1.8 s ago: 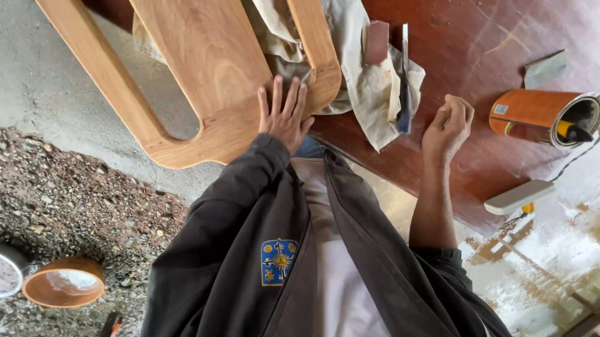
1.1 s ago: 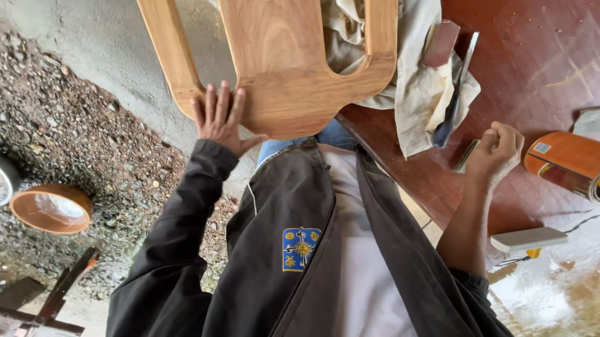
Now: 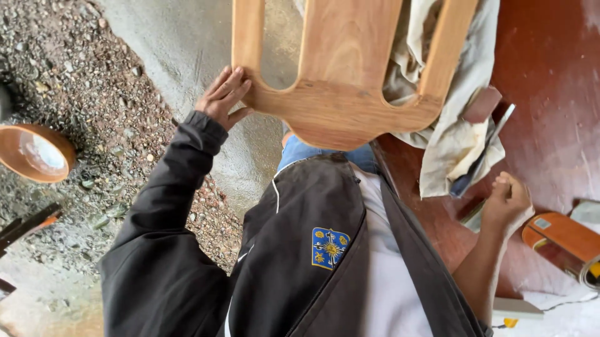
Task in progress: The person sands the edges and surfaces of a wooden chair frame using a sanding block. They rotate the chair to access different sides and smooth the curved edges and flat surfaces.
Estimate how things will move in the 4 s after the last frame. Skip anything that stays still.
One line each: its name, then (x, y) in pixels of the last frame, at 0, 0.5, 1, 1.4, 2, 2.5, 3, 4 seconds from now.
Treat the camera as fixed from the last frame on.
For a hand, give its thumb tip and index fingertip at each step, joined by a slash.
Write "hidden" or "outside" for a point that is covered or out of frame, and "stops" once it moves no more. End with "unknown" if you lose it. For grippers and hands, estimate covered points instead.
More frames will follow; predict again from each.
wooden chair frame: (347, 37) (348, 17) (347, 23) (343, 16) outside (360, 27) outside (366, 1)
black-handled chisel: (484, 152) (486, 147) (486, 143) (484, 130) (487, 132) (494, 133) (480, 140) (435, 162)
reddish-brown sandpaper piece: (482, 105) (482, 105) (482, 105) (482, 105) (482, 105) (482, 105) (501, 107) (405, 90)
left hand: (253, 109)/(248, 82) (267, 86)/(228, 58) (260, 74)/(230, 54) (271, 90)/(233, 47) (263, 15)/outside (284, 45)/(257, 26) (290, 60)/(250, 31) (291, 38)/outside
right hand: (505, 181)/(503, 174) (476, 168)/(490, 160) (467, 168)/(485, 164) (463, 153)/(466, 142) (478, 161)/(480, 155) (479, 161)/(488, 154) (479, 115)/(501, 106) (406, 108)/(403, 76)

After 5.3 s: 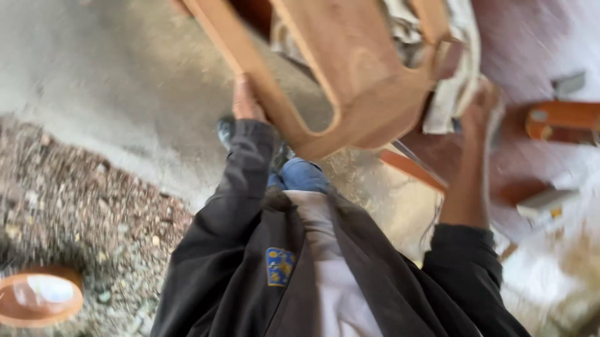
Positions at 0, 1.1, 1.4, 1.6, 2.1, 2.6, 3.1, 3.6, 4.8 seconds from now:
wooden chair frame: (342, 42) outside outside outside outside outside outside outside outside
black-handled chisel: hidden (510, 90) (526, 5) outside outside outside (554, 63) (405, 148) (337, 131)
off-white cloth: (459, 66) (459, 66) (459, 66) (459, 66) outside outside outside stops
left hand: (242, 79)/(248, 72) (309, 67)/(278, 56) (292, 39)/(248, 23) (274, 9)/(229, 4) (302, 12)/outside outside (339, 30)/(355, 3) (354, 63)/(376, 43) (381, 98)/(407, 85)
right hand: (481, 86)/(482, 81) (482, 109)/(485, 110) (495, 29)/(517, 30) outside outside outside (526, 82)/(555, 76) (379, 147)/(381, 153) (316, 127)/(321, 131)

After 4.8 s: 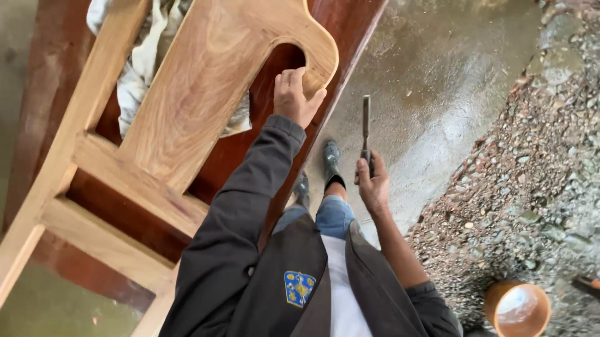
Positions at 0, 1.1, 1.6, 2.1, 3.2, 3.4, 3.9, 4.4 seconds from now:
wooden chair frame: (169, 136) (182, 132) stops
black-handled chisel: (366, 148) (316, 156) (316, 153) (316, 151) (318, 148) (318, 148) (321, 145) (318, 142)
left hand: (322, 92)/(306, 69) (323, 129)/(314, 85) (322, 127)/(315, 87) (323, 127)/(315, 87) (326, 126)/(317, 91) (327, 124)/(317, 91) (334, 117)/(315, 94) (333, 113)/(314, 98)
right hand: (362, 161)/(365, 152) (310, 174)/(317, 157) (311, 172)/(317, 156) (313, 170)/(317, 154) (314, 167)/(319, 150) (315, 166)/(319, 150) (316, 163)/(321, 147) (314, 159)/(323, 144)

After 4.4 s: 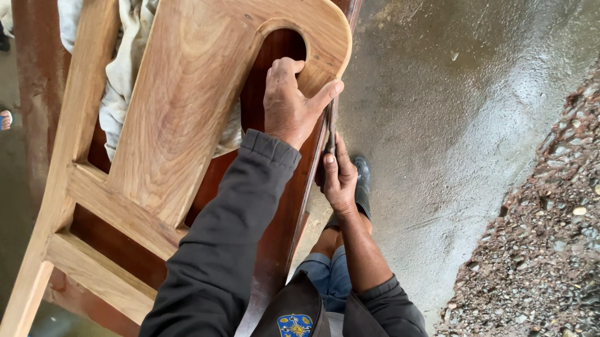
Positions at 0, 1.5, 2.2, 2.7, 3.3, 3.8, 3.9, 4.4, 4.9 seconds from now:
black-handled chisel: (331, 134) (325, 151) (328, 142) (327, 145) (327, 142) (329, 138) (331, 137) (329, 130) (323, 137)
left hand: (337, 85)/(304, 70) (323, 106)/(304, 60) (329, 97)/(305, 62) (328, 100)/(307, 62) (330, 96)/(307, 64) (331, 92)/(306, 66) (333, 89)/(305, 68) (333, 82)/(301, 70) (326, 88)/(298, 71)
right hand: (330, 158)/(339, 136) (325, 173)/(331, 151) (328, 163)/(331, 140) (327, 167)/(331, 144) (328, 162)/(332, 139) (330, 159)/(332, 137) (330, 158)/(334, 134) (330, 151)/(334, 128) (330, 144)/(338, 123)

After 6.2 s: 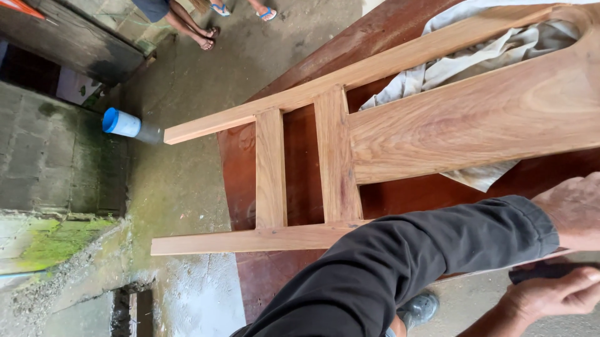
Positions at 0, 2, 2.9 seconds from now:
black-handled chisel: (572, 267) outside outside
right hand: (597, 274)/(569, 273) outside outside

